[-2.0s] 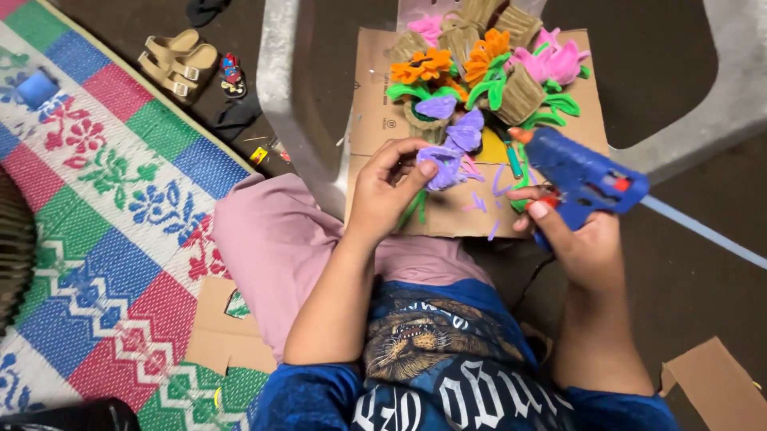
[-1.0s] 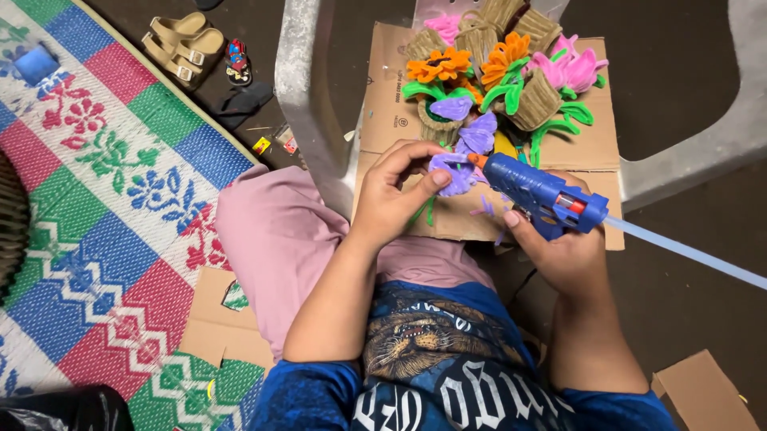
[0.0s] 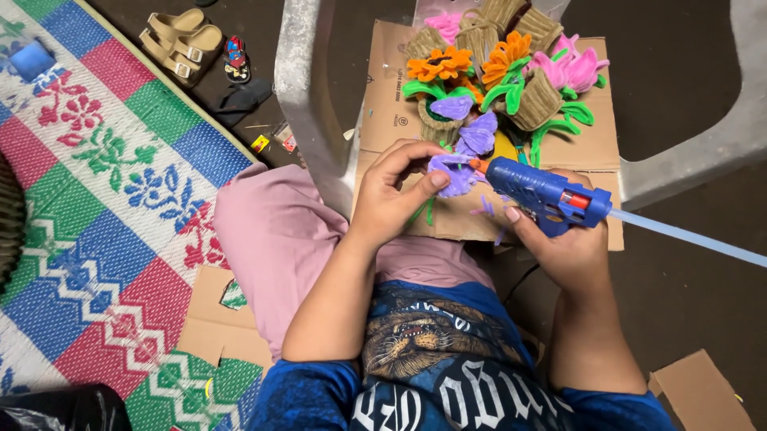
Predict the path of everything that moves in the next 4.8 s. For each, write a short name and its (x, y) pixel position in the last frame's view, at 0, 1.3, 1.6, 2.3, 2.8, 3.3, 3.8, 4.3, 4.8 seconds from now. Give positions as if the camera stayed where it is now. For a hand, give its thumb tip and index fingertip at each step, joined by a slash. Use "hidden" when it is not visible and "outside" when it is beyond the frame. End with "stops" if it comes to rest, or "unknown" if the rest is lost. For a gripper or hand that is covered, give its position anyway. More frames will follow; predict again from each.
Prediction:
right hand: (499, 210)/(537, 188) (497, 219)/(530, 192) (501, 226)/(534, 190) (501, 237)/(532, 194) (512, 242)/(521, 205) (512, 240)/(522, 205) (518, 241)/(535, 218) (516, 244)/(528, 218) (515, 241)/(529, 211)

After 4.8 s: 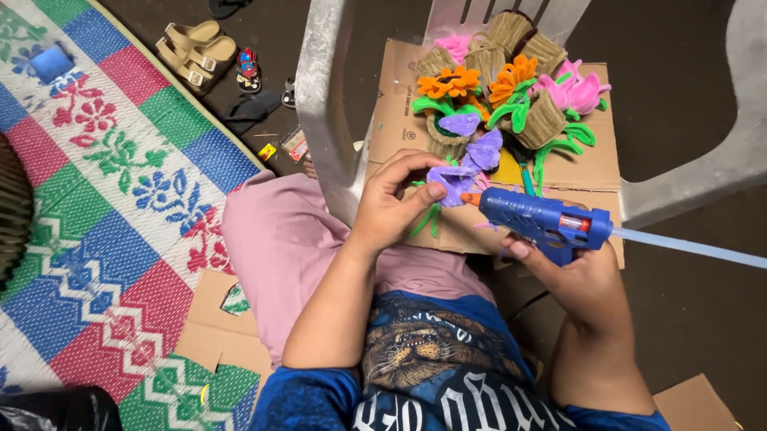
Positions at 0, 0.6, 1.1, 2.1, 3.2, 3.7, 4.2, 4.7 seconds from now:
blue hot glue gun: (542, 220) (541, 224) (539, 222) (539, 221) (543, 215) (541, 217) (664, 196) (625, 194)
purple pipe-cleaner flower head: (452, 184) (452, 186) (449, 185) (448, 182) (449, 184) (450, 185) (448, 178) (440, 174)
left hand: (442, 192)/(442, 166) (441, 193)/(441, 167) (440, 189)/(439, 164) (437, 187)/(436, 163) (439, 188)/(438, 164) (441, 187)/(440, 164) (432, 183)/(431, 157) (426, 175)/(425, 151)
right hand: (519, 252)/(532, 223) (517, 255)/(540, 219) (501, 250)/(531, 215) (511, 247)/(539, 207) (519, 229)/(548, 210) (517, 235)/(546, 205) (616, 218)/(612, 211) (597, 201)/(612, 209)

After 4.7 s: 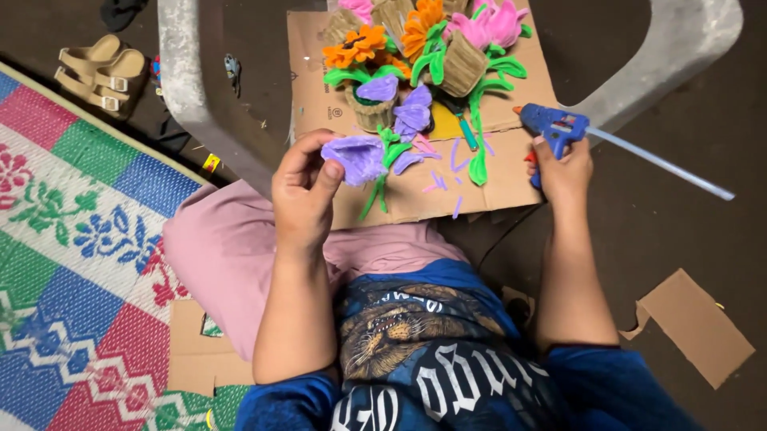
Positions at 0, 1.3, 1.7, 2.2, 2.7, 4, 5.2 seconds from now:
blue hot glue gun: (554, 128) (527, 132) stops
purple pipe-cleaner flower head: (356, 159) (356, 160) (374, 161) (396, 166) (404, 171) (407, 179) (416, 180)
purple pipe-cleaner petal: (407, 160) (397, 163) (417, 144) (412, 157) (393, 170) hidden hidden
left hand: (340, 165)/(336, 139) (345, 162)/(339, 141) (366, 164)/(359, 140) (393, 169)/(383, 143) (399, 172)/(390, 148) (404, 189)/(392, 162) (411, 204)/(411, 184)
right hand: (539, 140)/(556, 143) (415, 169)/(406, 156) (436, 145)/(434, 135) (442, 157)/(448, 145) (431, 172)/(432, 163) (432, 184)/(437, 170) (438, 184)/(439, 167)

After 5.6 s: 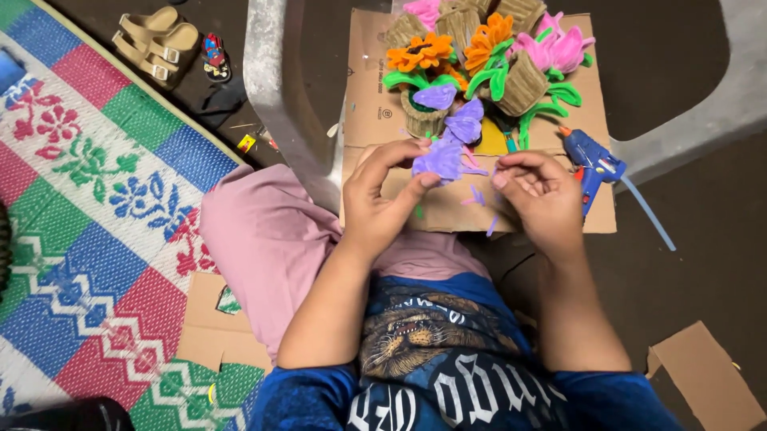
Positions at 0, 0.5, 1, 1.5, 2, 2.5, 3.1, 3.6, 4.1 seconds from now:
purple pipe-cleaner flower head: (440, 160) (433, 158) (431, 164) (441, 189) (461, 215) (474, 222) (470, 201) (458, 192) (459, 192)
left hand: (435, 175)/(422, 151) (429, 166)/(417, 142) (417, 162)/(414, 140) (420, 192)/(422, 164) (445, 232)/(451, 204) (454, 239)/(461, 218) (469, 216)/(464, 189) (452, 178)/(452, 160) (454, 174)/(462, 157)
right hand: (495, 177)/(505, 158) (476, 183)/(474, 170) (473, 179)/(481, 176) (471, 184)/(469, 186) (500, 230)/(493, 161) (486, 232)/(480, 191) (488, 202)/(498, 185) (484, 196)/(472, 180) (472, 199)/(474, 180)

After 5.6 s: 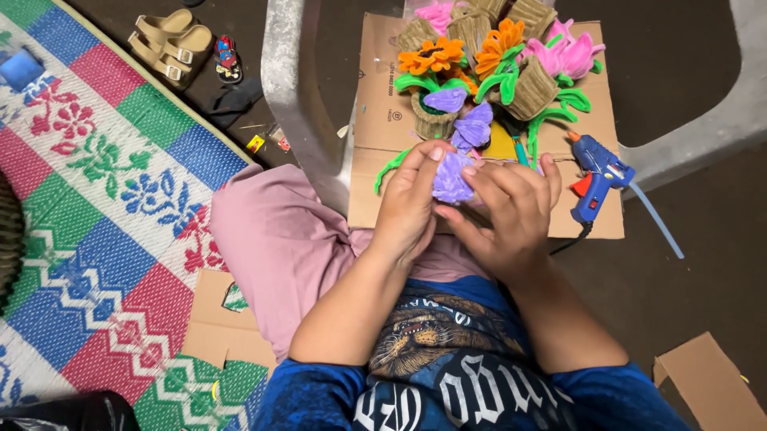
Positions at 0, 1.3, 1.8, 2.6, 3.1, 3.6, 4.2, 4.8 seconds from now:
purple pipe-cleaner flower head: (453, 178) (460, 171) (456, 172) (440, 170) (453, 175) (462, 165) (463, 170) (466, 175)
left hand: (437, 148)/(449, 144) (454, 190)/(448, 147) (442, 184)/(441, 148) (407, 172)/(425, 144) (436, 186)/(446, 143) (437, 176)/(444, 136) (458, 188)/(446, 160) (450, 195)/(447, 155)
right hand: (437, 204)/(462, 169) (465, 195)/(475, 154) (467, 187)/(485, 190) (439, 211)/(465, 131) (449, 202)/(466, 148) (469, 188)/(474, 144) (477, 188)/(473, 147) (474, 199)/(481, 157)

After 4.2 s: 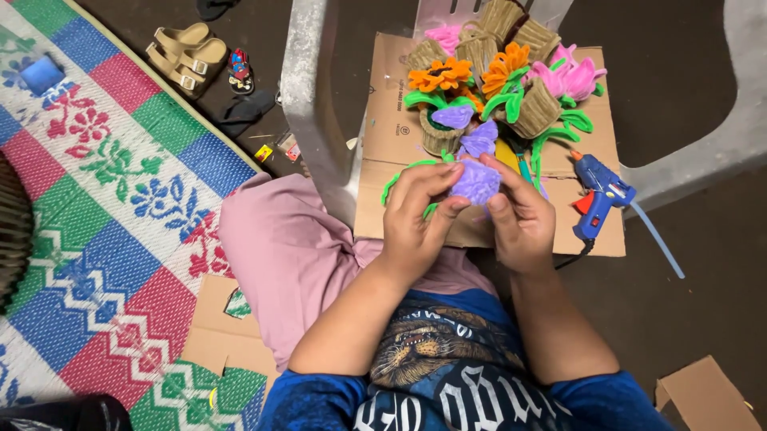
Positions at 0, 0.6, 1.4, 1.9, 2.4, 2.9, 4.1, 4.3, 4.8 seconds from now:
purple pipe-cleaner flower head: (475, 181) (478, 186) (462, 192) (450, 186) (441, 183) (440, 183) (442, 185) stops
left hand: (469, 199)/(459, 171) (462, 204)/(460, 165) (478, 216)/(465, 148) (474, 209)/(458, 162) (460, 203)/(454, 161) (463, 201)/(454, 159) (451, 198)/(439, 160) (452, 196)/(440, 160) (455, 192)/(443, 159)
right hand: (488, 199)/(484, 159) (485, 209)/(492, 169) (461, 217)/(475, 180) (468, 205)/(481, 178) (506, 188)/(528, 171) (514, 185)/(518, 169) (488, 183)/(484, 180) (491, 187)/(497, 186) (505, 167)/(491, 195)

